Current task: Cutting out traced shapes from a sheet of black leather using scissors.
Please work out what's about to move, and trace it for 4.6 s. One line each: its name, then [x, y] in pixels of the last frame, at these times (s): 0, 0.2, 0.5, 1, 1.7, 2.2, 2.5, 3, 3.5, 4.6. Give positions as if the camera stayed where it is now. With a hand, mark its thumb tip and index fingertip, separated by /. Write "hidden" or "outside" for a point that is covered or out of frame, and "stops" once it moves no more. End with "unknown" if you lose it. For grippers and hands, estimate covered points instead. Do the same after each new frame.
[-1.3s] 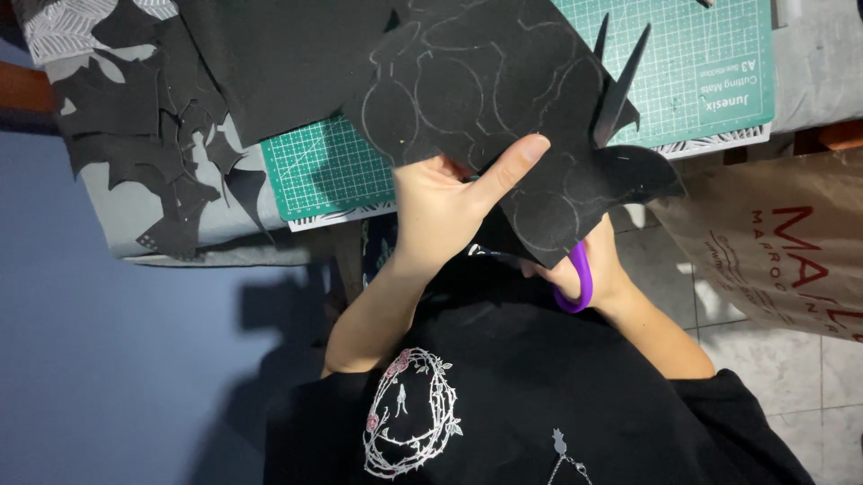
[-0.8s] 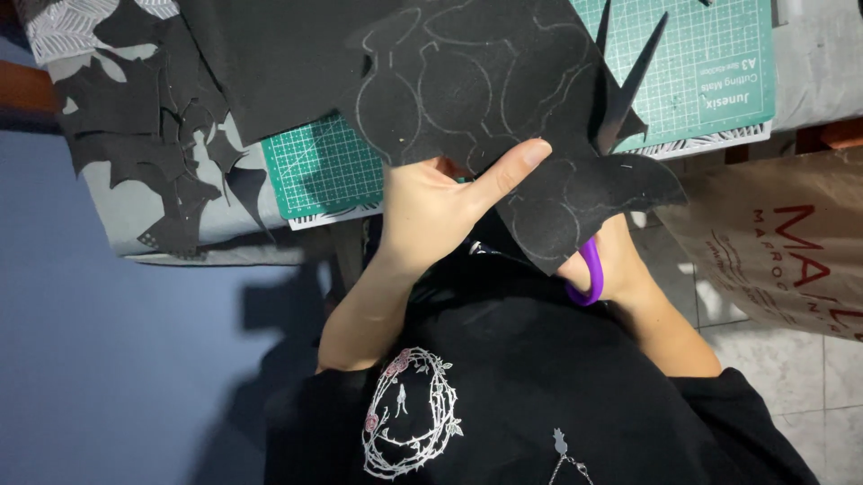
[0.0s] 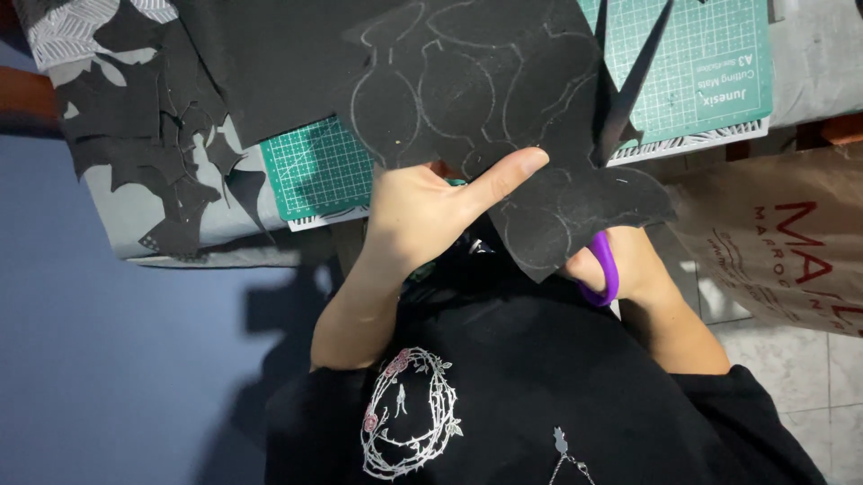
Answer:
purple-handled scissors: [600, 164] [601, 166] [598, 175] [599, 187] [608, 191] [599, 181] [587, 160] [565, 163] [550, 168] [564, 185]
black leather sheet with traced shapes: [499, 115] [496, 117] [489, 119] [489, 124] [489, 100] [508, 87] [517, 83] [471, 92] [419, 81] [462, 95]
left hand: [530, 167]/[511, 185] [527, 168]/[509, 186] [520, 172]/[502, 143] [519, 179]/[462, 211] [509, 180]/[503, 111] [394, 36]/[483, 8] [399, 109]/[510, 73] [533, 116]/[563, 122] [471, 78]/[495, 80] [501, 129]/[504, 138]
right hand: [567, 248]/[557, 228] [566, 255]/[557, 238] [567, 264]/[561, 253] [574, 274]/[577, 245] [578, 262]/[558, 217] [549, 256]/[564, 260] [547, 236]/[557, 256] [515, 236]/[535, 232] [514, 249]/[529, 236] [583, 281]/[529, 242]

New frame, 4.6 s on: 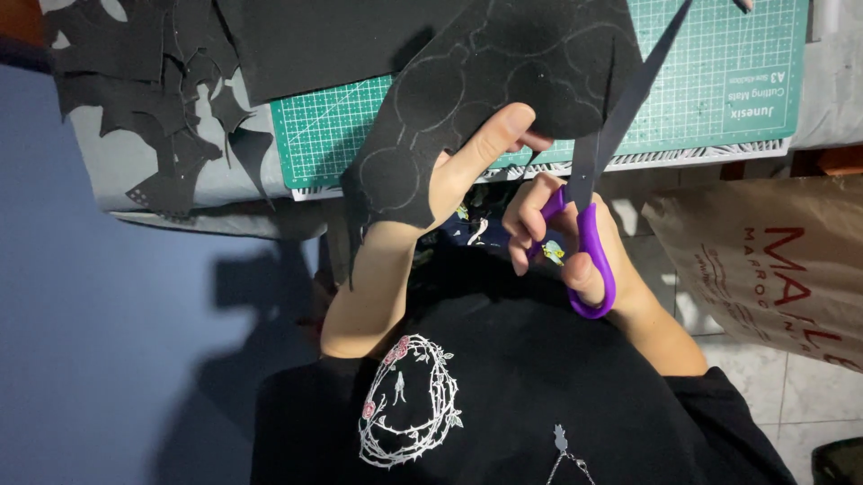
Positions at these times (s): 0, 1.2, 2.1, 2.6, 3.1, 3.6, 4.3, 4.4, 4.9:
purple-handled scissors: [583, 181] [598, 192] [629, 203] [643, 204] [646, 203] [597, 202] [579, 204] [576, 206] [570, 203]
black leather sheet with traced shapes: [492, 74] [498, 81] [504, 82] [509, 83] [510, 87] [518, 104] [510, 120] stops
left hand: [530, 114]/[529, 125] [553, 118]/[528, 160] [561, 125]/[532, 111] [565, 130]/[531, 102] [569, 131]/[530, 105] [578, 166]/[567, 37] [566, 163]/[550, 166] [564, 164]/[549, 176] [566, 154]/[543, 200]
right hand: [596, 278]/[536, 237] [583, 298]/[572, 264] [604, 298]/[636, 274] [630, 308]/[680, 275] [645, 305]/[695, 274] [593, 304]/[575, 268] [572, 304]/[532, 258] [566, 298]/[529, 257] [567, 302]/[523, 260]

